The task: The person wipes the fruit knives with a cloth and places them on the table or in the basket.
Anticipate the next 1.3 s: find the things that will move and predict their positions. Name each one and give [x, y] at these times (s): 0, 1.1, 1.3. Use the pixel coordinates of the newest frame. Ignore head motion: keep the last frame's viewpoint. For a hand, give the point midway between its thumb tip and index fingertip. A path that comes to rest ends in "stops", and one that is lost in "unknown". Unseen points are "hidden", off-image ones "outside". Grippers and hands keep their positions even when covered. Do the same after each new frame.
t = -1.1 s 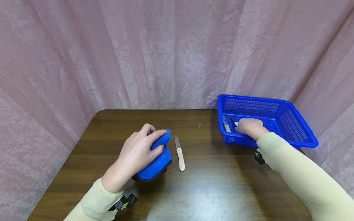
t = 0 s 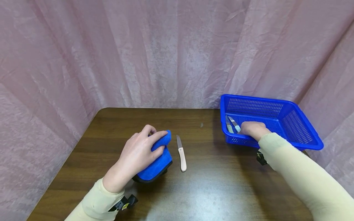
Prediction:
right hand: [240, 135] [234, 114] [230, 113]

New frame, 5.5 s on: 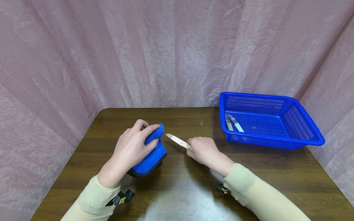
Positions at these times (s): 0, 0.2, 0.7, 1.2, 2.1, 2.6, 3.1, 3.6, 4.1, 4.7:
blue cloth with black trim: [150, 153] [149, 148] [154, 146] [159, 146] [166, 147] [167, 148] [166, 150] [166, 151] [166, 151] [163, 150]
fruit knife with pale pink handle: [184, 144] [186, 141] [186, 135] stops
left hand: [156, 131] [155, 127] [159, 124] [165, 125] [174, 127] [175, 129] [175, 131] [175, 133] [175, 133] [172, 130]
right hand: [189, 150] [190, 147] [191, 141] stops

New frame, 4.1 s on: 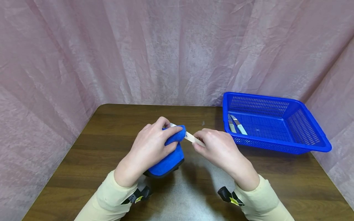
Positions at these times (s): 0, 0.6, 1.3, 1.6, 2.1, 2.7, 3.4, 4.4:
blue cloth with black trim: [167, 153] [165, 151] [165, 151] [165, 152] [164, 150] [161, 149] [160, 148] hidden
left hand: [177, 134] [175, 132] [175, 131] [175, 132] [173, 130] [170, 128] [169, 128] unknown

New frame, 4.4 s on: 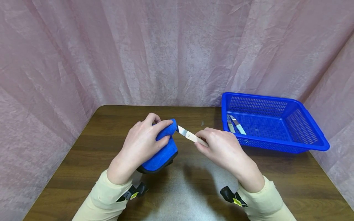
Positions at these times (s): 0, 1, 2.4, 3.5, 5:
blue cloth with black trim: hidden [172, 160] [168, 156] [162, 152] [157, 148]

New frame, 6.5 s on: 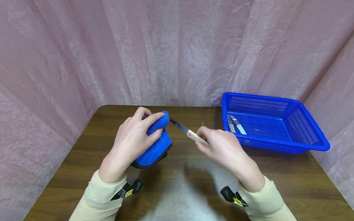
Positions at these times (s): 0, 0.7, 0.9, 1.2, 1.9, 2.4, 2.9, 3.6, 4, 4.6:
blue cloth with black trim: [154, 142] [158, 144] [158, 145] [158, 146] [163, 149] [171, 155] [172, 159] [168, 156] stops
left hand: [161, 121] [164, 123] [164, 123] [164, 124] [171, 128] [180, 135] [183, 138] [179, 135] stops

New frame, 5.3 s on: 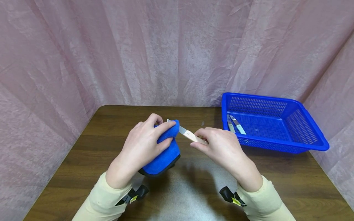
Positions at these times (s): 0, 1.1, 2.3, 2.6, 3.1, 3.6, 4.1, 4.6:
blue cloth with black trim: [163, 151] [159, 148] [159, 148] [162, 150] [173, 160] [174, 162] [171, 159] [167, 155]
left hand: [172, 130] [167, 127] [167, 127] [171, 129] [184, 139] [186, 141] [182, 139] [178, 135]

